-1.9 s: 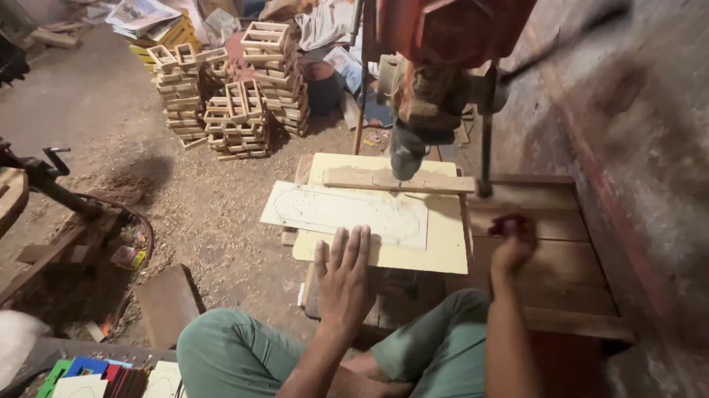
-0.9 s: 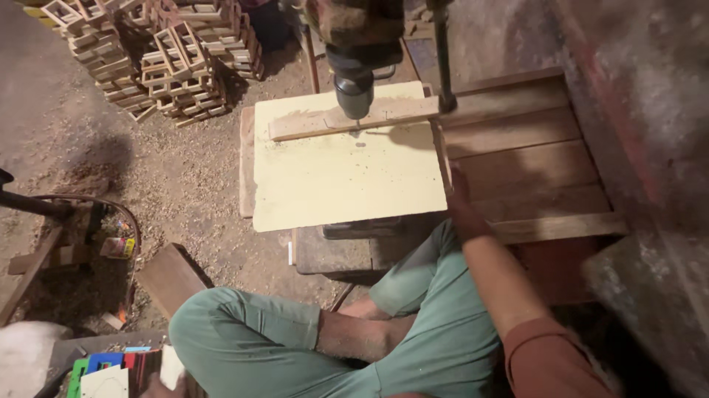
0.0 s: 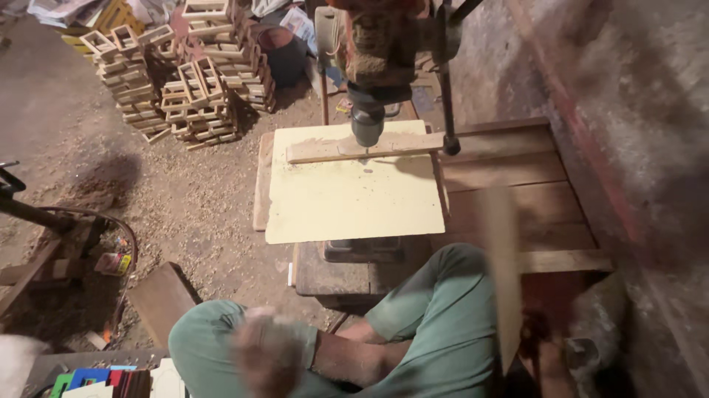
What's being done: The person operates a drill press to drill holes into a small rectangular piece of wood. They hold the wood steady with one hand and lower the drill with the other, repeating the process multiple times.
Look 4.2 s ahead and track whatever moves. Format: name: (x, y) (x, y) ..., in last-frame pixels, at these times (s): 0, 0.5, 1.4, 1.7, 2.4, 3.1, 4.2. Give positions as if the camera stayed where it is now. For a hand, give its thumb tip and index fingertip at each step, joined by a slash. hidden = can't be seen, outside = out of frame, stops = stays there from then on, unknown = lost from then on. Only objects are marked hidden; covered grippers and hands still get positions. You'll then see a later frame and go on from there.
white rectangular panel with printed outline: (502, 274) (425, 275) (417, 183) (420, 185) (417, 184) (416, 183) (303, 194)
black spoked drill press feed handle: (445, 35) (445, 35) (430, 37) (434, 48) (435, 52) (436, 53) (441, 49)
left hand: (289, 330)/(287, 317) (384, 268)/(375, 241) (364, 209)/(365, 195) (364, 206)/(363, 189) (363, 206)/(363, 188) (363, 206)/(366, 193) (377, 220)/(365, 190)
right hand: (536, 318)/(525, 306) (500, 277)/(485, 269) outside (514, 26)/(476, 28) (492, 107)/(472, 89) (475, 137)/(463, 121) (509, 41)/(475, 41)

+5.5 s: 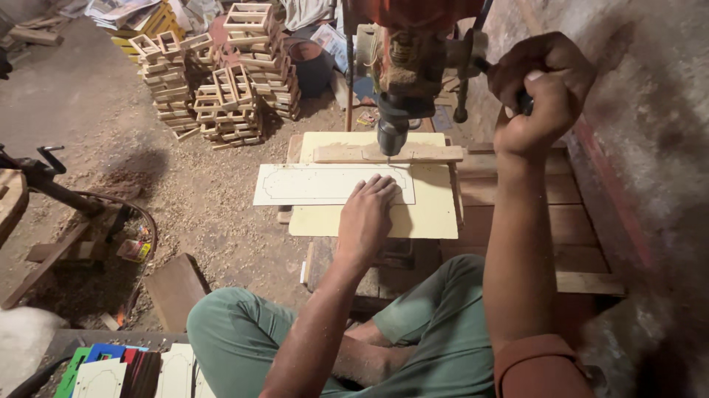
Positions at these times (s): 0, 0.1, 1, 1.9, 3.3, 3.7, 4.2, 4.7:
white rectangular panel with printed outline: (335, 185) (334, 185) (334, 187) (380, 293) (451, 191) (444, 190) (439, 188) (438, 188)
left hand: (386, 199)/(395, 185) (388, 199)/(395, 186) (386, 201)/(394, 186) (389, 200)/(385, 204) (450, 253)/(415, 200) (442, 244)/(405, 197) (440, 244)/(400, 196) (441, 250)/(404, 195)
right hand: (538, 79)/(514, 79) (538, 79)/(513, 81) (503, 140)/(494, 130) outside (570, 24)/(530, 38) (557, 52)/(526, 47) (556, 64)/(537, 51) (551, 77)/(536, 75)

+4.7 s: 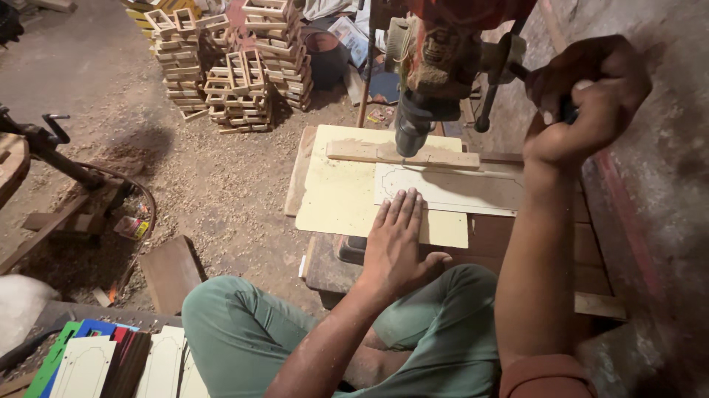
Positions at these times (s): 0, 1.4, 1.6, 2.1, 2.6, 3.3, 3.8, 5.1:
white rectangular panel with printed outline: (452, 190) (453, 190) (454, 187) (357, 183) (351, 181) (348, 181) (345, 181) (297, 247)
left hand: (449, 254)/(416, 194) (479, 276)/(464, 208) (492, 249)/(481, 201) (407, 239)/(374, 192) (412, 249)/(390, 196) (417, 253)/(394, 200) (411, 250)/(393, 199) (291, 257)/(286, 254)
right hand: (592, 84)/(575, 80) (534, 150)/(533, 135) (560, 129)/(548, 107) (593, 74)/(559, 80) (590, 81)/(556, 88) (588, 88)/(559, 90) (557, 133)/(546, 119) (477, 226)/(471, 224)

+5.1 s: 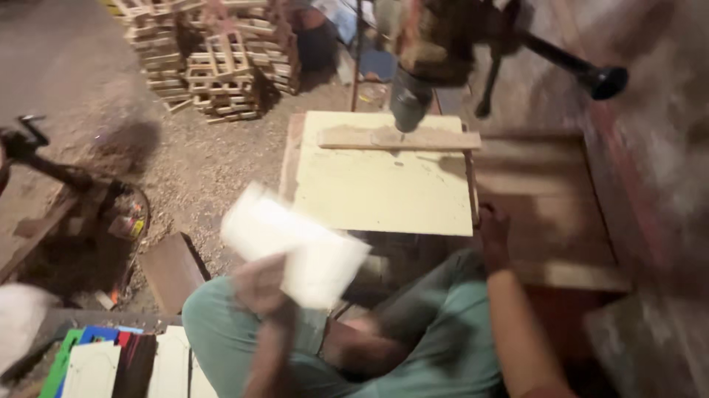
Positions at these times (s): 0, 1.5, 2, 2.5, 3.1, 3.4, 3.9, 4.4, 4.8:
white rectangular panel with printed outline: (294, 245) (163, 366) stops
white rectangular panel with printed outline: hidden (479, 296) (482, 311) (465, 186) (461, 178) (459, 175) stops
left hand: (289, 253)/(284, 251) (332, 329)/(334, 295) (393, 280)/(401, 267) (406, 213)/(400, 193) (397, 195)/(389, 171) (398, 197)/(392, 169) (400, 194)/(391, 167) stops
right hand: (480, 206)/(474, 204) (529, 327)/(526, 328) (549, 289)/(542, 281) (566, 128)/(608, 83) outside (639, 45)/(569, 55) (613, 62)/(560, 39) (594, 93)/(565, 72) (575, 115)/(565, 96)

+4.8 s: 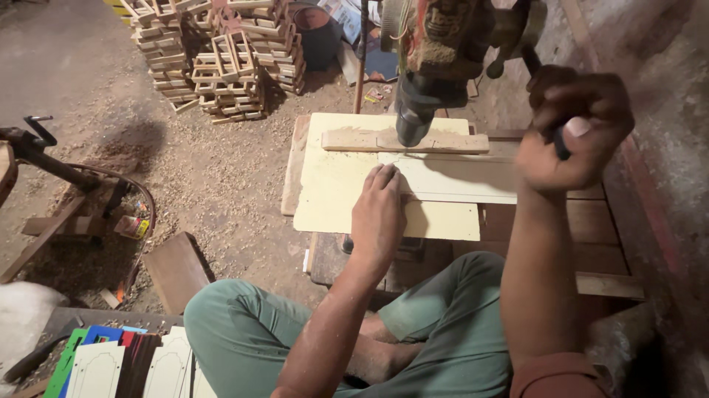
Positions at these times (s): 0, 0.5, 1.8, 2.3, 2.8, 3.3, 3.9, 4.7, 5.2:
white rectangular panel with printed outline: (461, 178) (460, 178) (353, 178) (346, 177) (344, 177) (344, 177) (343, 176) (346, 178) (317, 229)
black spoked drill press feed handle: (525, 40) (524, 39) (524, 35) (523, 39) (521, 40) (521, 40) (521, 44) (523, 28) (514, 21)
left hand: (399, 195)/(395, 169) (401, 195)/(395, 170) (438, 245)/(413, 191) (437, 234)/(399, 186) (437, 232)/(397, 186) (436, 232)/(397, 187) (436, 230)/(399, 185) (419, 208)/(406, 195) (419, 210)/(421, 186)
right hand: (583, 119)/(572, 100) (578, 119)/(548, 105) (623, 57)/(578, 43) (622, 64)/(567, 61) (622, 65)/(563, 62) (616, 71)/(569, 68) (563, 125)/(549, 106) outside outside

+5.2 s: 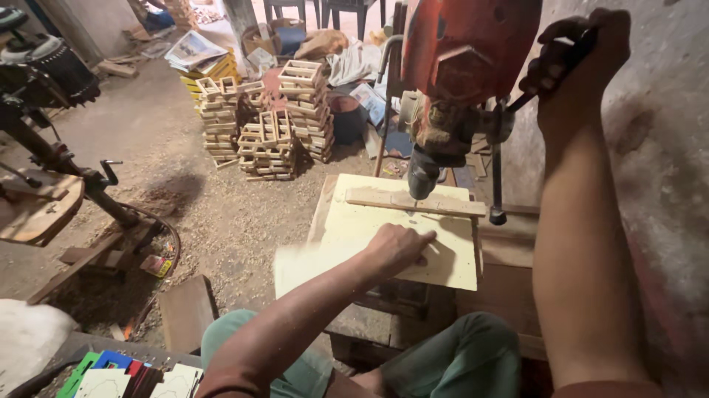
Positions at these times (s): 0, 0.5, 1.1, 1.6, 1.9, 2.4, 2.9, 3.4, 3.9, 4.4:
white rectangular panel with printed outline: (332, 269) (451, 236) (454, 237) (456, 239) (459, 238) (458, 239) (457, 237) (456, 236) (459, 235) (377, 229)
black spoked drill press feed handle: (502, 116) (504, 118) (502, 119) (505, 124) (499, 126) (495, 132) (495, 131) (498, 129) stops
left hand: (424, 261)/(428, 240) (400, 221)/(382, 230) (413, 293)/(396, 256) (421, 299)/(400, 247) (419, 300)/(403, 245) (396, 287)/(403, 246) (397, 284)/(402, 244) (400, 281)/(410, 244) (479, 294)/(487, 253) (412, 281)/(391, 239)
right hand: (604, 16)/(559, 48) (619, 14)/(564, 55) (633, 35)/(577, 75) (626, 45)/(578, 87) (626, 82)/(572, 106) (577, 140)/(532, 148) (539, 192)/(522, 181) (528, 202)/(519, 183) (537, 199)/(519, 182) (574, 139)/(536, 144)

